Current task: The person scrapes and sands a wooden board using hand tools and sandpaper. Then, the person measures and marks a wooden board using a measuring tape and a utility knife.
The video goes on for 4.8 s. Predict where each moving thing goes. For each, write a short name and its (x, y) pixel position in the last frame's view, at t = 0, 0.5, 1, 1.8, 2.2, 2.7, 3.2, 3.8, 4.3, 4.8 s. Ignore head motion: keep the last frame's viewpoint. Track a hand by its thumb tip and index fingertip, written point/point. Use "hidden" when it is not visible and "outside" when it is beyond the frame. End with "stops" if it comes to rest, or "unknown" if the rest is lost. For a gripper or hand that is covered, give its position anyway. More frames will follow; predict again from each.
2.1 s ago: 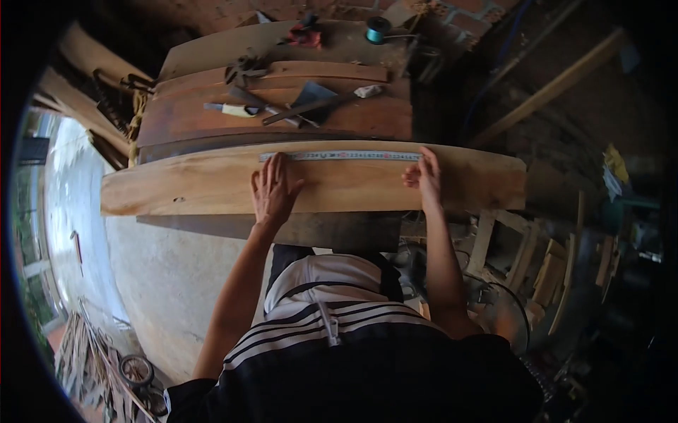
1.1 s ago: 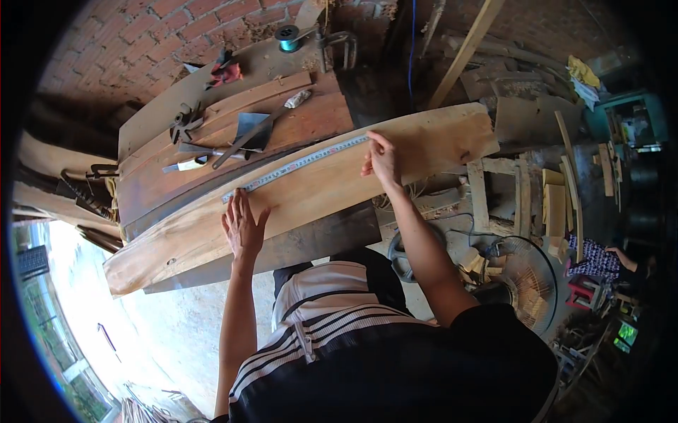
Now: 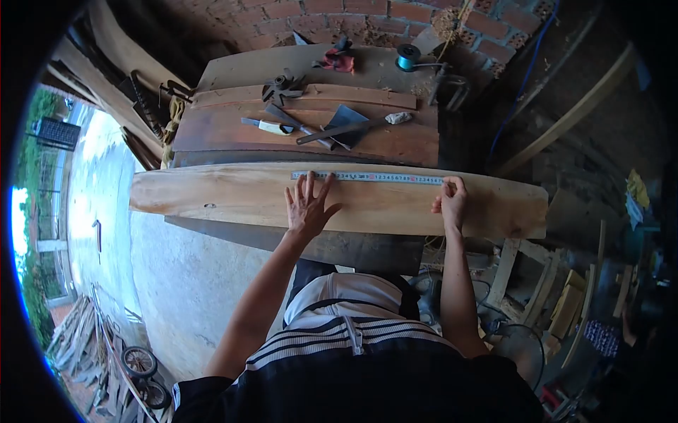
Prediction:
long light wooden board: (344, 200) (344, 200) (344, 200) (344, 200) (344, 200) (344, 200) (344, 200) (324, 191) (352, 197) (364, 211)
metal measuring ruler: (368, 178) (369, 178) (373, 144) (381, 104) stops
left hand: (340, 207)/(330, 174) (341, 207)/(327, 176) (332, 215)/(325, 189) (333, 214)/(326, 189) (333, 213)/(325, 187) (331, 217)/(322, 188) (264, 199)/(243, 180) (186, 214)/(172, 223) (174, 202)/(182, 203) (191, 211)/(196, 214)
right hand: (443, 183)/(443, 180) (443, 182)/(440, 179) (448, 177)/(446, 178) (432, 163)/(440, 153) (416, 193)/(417, 183) (413, 192)/(412, 185) (412, 193)/(411, 186) (420, 197)/(427, 185) (453, 220)/(460, 228) (504, 243)/(501, 248)

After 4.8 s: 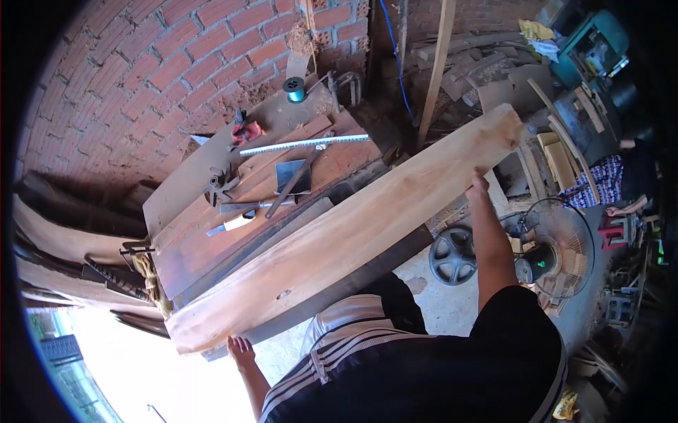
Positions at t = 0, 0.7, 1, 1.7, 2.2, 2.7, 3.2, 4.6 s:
long light wooden board: (355, 231) (353, 234) (342, 237) (335, 246) (337, 238) (344, 239) (344, 240) (338, 246)
left hand: (224, 337)/(229, 337) (233, 329)/(234, 332) (226, 318)/(227, 318) outside (193, 365)/(209, 376) (223, 417)/(219, 407) outside/(226, 417) (231, 304)/(212, 299)
right hand: (473, 163)/(473, 168) (451, 180)/(441, 182) (439, 186)/(440, 188) (430, 198)/(455, 197) (431, 197)/(455, 200) (431, 198)/(441, 200) (431, 199)/(440, 200) (437, 196)/(438, 195)

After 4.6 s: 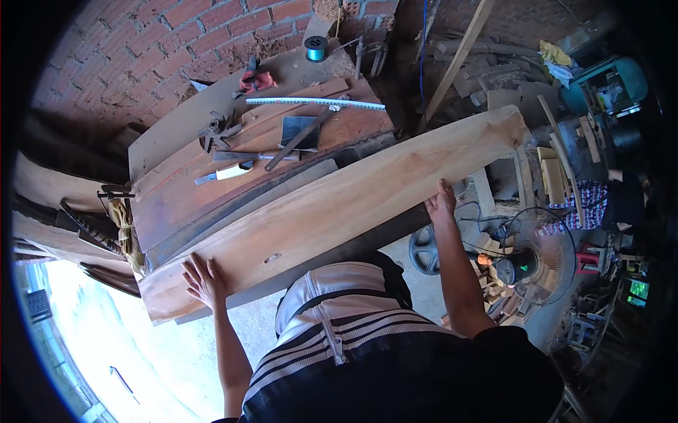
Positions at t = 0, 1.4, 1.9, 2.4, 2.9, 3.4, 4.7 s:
long light wooden board: (337, 211) (324, 201) stops
left hand: (210, 261)/(191, 255) (253, 234)/(236, 218) unknown
right hand: (440, 180)/(441, 179) (354, 219)/(357, 190) stops

